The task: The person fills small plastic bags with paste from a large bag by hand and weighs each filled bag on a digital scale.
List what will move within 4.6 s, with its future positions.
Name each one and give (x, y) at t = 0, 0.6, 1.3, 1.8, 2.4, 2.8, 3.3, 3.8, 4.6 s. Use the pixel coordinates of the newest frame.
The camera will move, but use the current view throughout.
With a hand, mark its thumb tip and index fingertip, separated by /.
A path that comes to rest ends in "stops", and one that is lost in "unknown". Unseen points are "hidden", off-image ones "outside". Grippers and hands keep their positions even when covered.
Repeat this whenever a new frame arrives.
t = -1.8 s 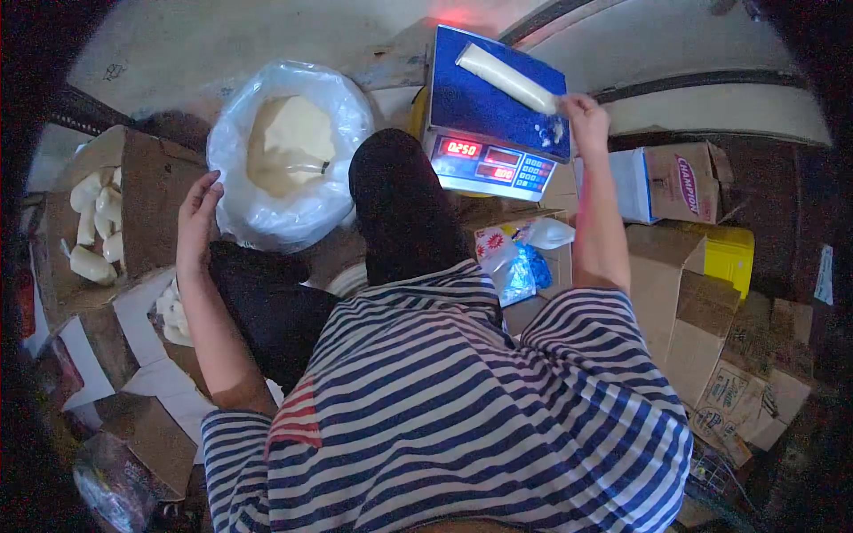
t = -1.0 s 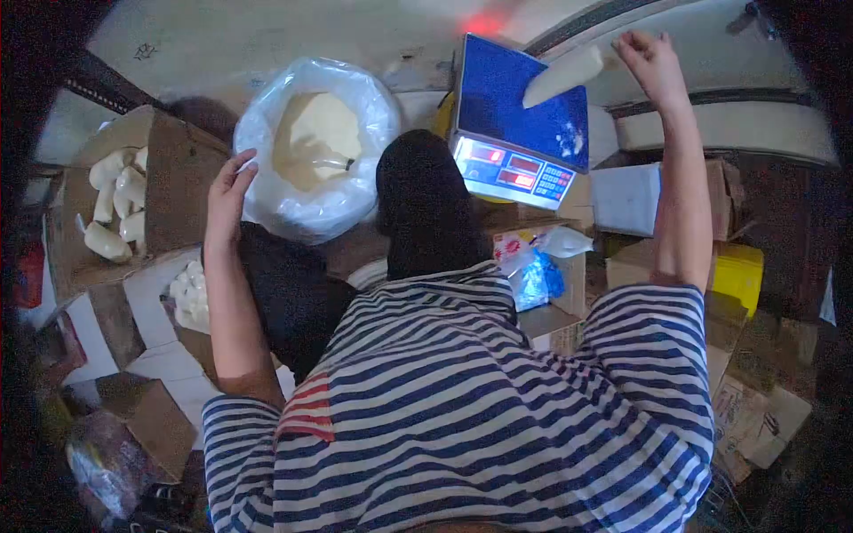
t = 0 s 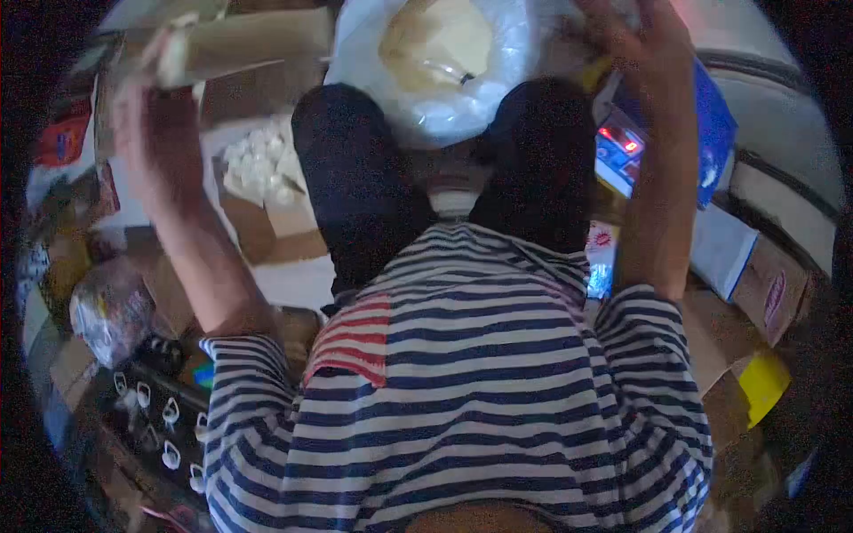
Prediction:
filled small plastic bag: (248, 45) (295, 229) (284, 194) hidden hidden hidden hidden (259, 177) (259, 177)
small clear plastic bag: hidden hidden hidden hidden (581, 260) (626, 278) (540, 37) (527, 6) (500, 9)
left hand: (153, 79)/(166, 52) (268, 225)/(272, 218) (295, 198)/(293, 193) (257, 150)/(248, 134) (310, 86)/(305, 63) (399, 47)/(386, 16) (503, 16)/(540, 20) outside outside/(491, 5)
right hand: outside (568, 104)/(579, 80) (613, 136)/(632, 109) (605, 299)/(606, 295) (587, 260)/(588, 258) (650, 279)/(646, 269) (592, 7)/outside (587, 9)/outside outside

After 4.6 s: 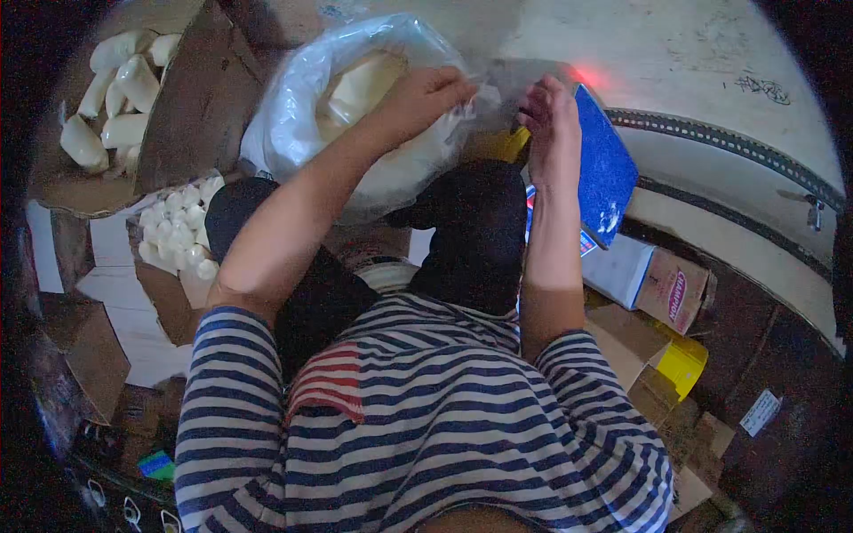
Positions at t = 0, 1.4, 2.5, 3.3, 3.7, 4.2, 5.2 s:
small clear plastic bag: (473, 109) (435, 109) hidden hidden (273, 17) (272, 27) (360, 76)
clear cut-bottle scoop with dark cap: (369, 128) (369, 128) (369, 128) (369, 128) (367, 111) (375, 100) (421, 81)
left hand: (473, 88)/(462, 101) (453, 76)/(440, 69) (354, 22)/(360, 15) (288, 14)/(299, 9) (249, 18)/(256, 3) (254, 28)/(267, 16) (345, 74)/(357, 59)
right hand: (557, 93)/(543, 81) (453, 63)/(448, 69) (582, 140)/(585, 139) (375, 109)/(384, 98) (361, 132)/(377, 116) (354, 120)/(368, 111) (428, 112)/(452, 85)

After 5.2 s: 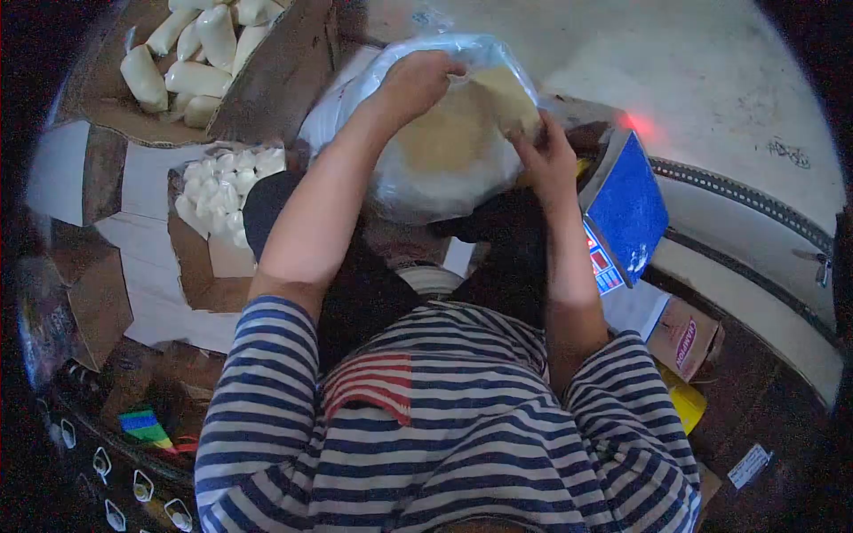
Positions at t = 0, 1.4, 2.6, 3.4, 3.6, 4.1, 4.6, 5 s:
small clear plastic bag: (456, 87) (473, 107) (410, 76) (418, 66) (433, 62) (448, 76) (467, 90) (466, 99)
clear cut-bottle scoop with dark cap: (507, 104) (516, 106) (463, 74) (419, 90) (418, 92) (499, 88) (507, 98) (502, 105)
left hand: (443, 81)/(455, 71) (471, 101)/(493, 80) (402, 64)/(411, 61) (407, 61)/(423, 50) (422, 57)/(441, 43) (446, 76)/(465, 54) (464, 91)/(482, 69) (458, 99)/(483, 76)
right hand: (512, 133)/(534, 114) (529, 106)/(521, 88) (466, 105)/(465, 93) (416, 139)/(409, 126) (408, 151)/(400, 131) (512, 124)/(518, 96) (521, 115)/(532, 96) (514, 114)/(519, 95)

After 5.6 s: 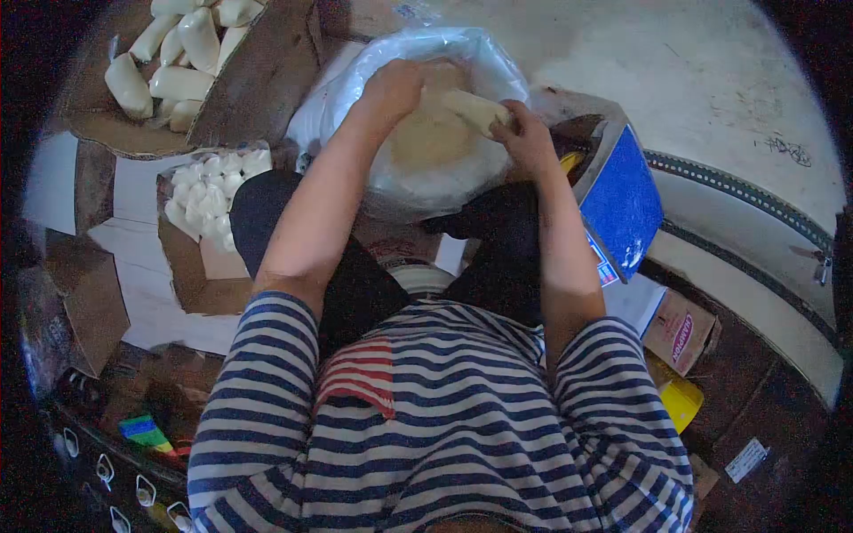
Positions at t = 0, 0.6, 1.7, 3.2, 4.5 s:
small clear plastic bag: (429, 91) (432, 79) (442, 79) (450, 78) (459, 88)
clear cut-bottle scoop with dark cap: (477, 112) (470, 86) (482, 102) (508, 68) (441, 134)
left hand: (414, 89)/(419, 77) (428, 73)/(445, 54) (434, 70)/(446, 56) (434, 80)/(450, 57) (447, 77)/(474, 48)
right hand: (493, 126)/(502, 106) (483, 98)/(499, 80) (482, 110)/(482, 94) (525, 75)/(516, 48) (482, 99)/(481, 97)

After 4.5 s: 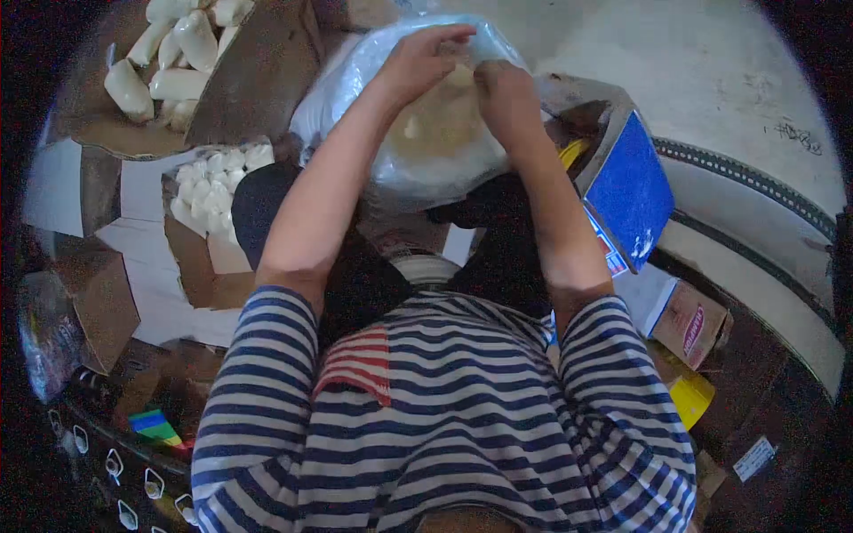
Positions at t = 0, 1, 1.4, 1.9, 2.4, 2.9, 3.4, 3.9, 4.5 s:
small clear plastic bag: (457, 75) (664, 192) (642, 198) (633, 195) (637, 204) stops
clear cut-bottle scoop with dark cap: (429, 133) (429, 133) (429, 133) (429, 133) (429, 133) (423, 91) (413, 82) stops
left hand: (442, 64)/(468, 34) (441, 91)/(447, 43) (448, 94)/(453, 48) (445, 97)/(451, 53) (448, 115)/(452, 70) (421, 67)/(418, 25) (425, 54)/(426, 22) (421, 46)/(417, 17) (420, 45)/(420, 15)
right hand: (479, 85)/(478, 83) (720, 232)/(715, 231) (679, 258)/(676, 257) (655, 249)/(651, 251) (682, 206)/(690, 195) (424, 113)/(433, 106) (404, 72)/(414, 64) (428, 111)/(443, 101) (414, 110)/(432, 100)

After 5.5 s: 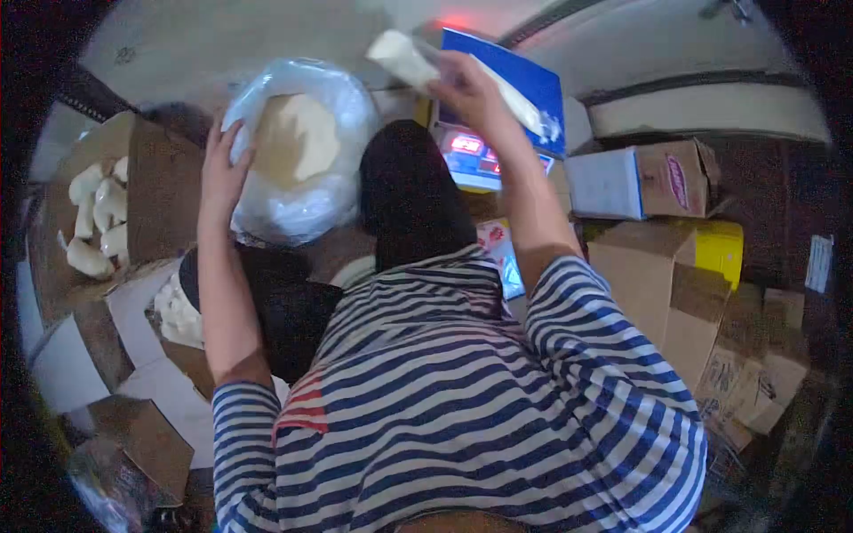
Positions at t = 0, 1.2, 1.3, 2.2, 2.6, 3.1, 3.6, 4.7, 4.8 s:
small clear plastic bag: (517, 104) (491, 88) (489, 88) (485, 86) (485, 86) (487, 80) (533, 70) stops
clear cut-bottle scoop with dark cap: (411, 61) (586, 168) (585, 165) (572, 150) (575, 153) (587, 143) (627, 91) (635, 54) (635, 53)
left hand: (251, 148)/(241, 121) (558, 135)/(552, 134) (555, 134)/(548, 132) (554, 124)/(549, 121) (553, 122)/(548, 118) (565, 100)/(568, 97) (589, 53)/(586, 47) (590, 45)/(592, 41) (590, 42)/(591, 36)
right hand: (431, 90)/(438, 62) (587, 188)/(597, 175) (585, 184)/(595, 172) (573, 172)/(586, 156) (575, 174)/(589, 159) (590, 166)/(601, 152) (632, 116)/(640, 100) (642, 61)/(631, 37) (648, 61)/(639, 37)

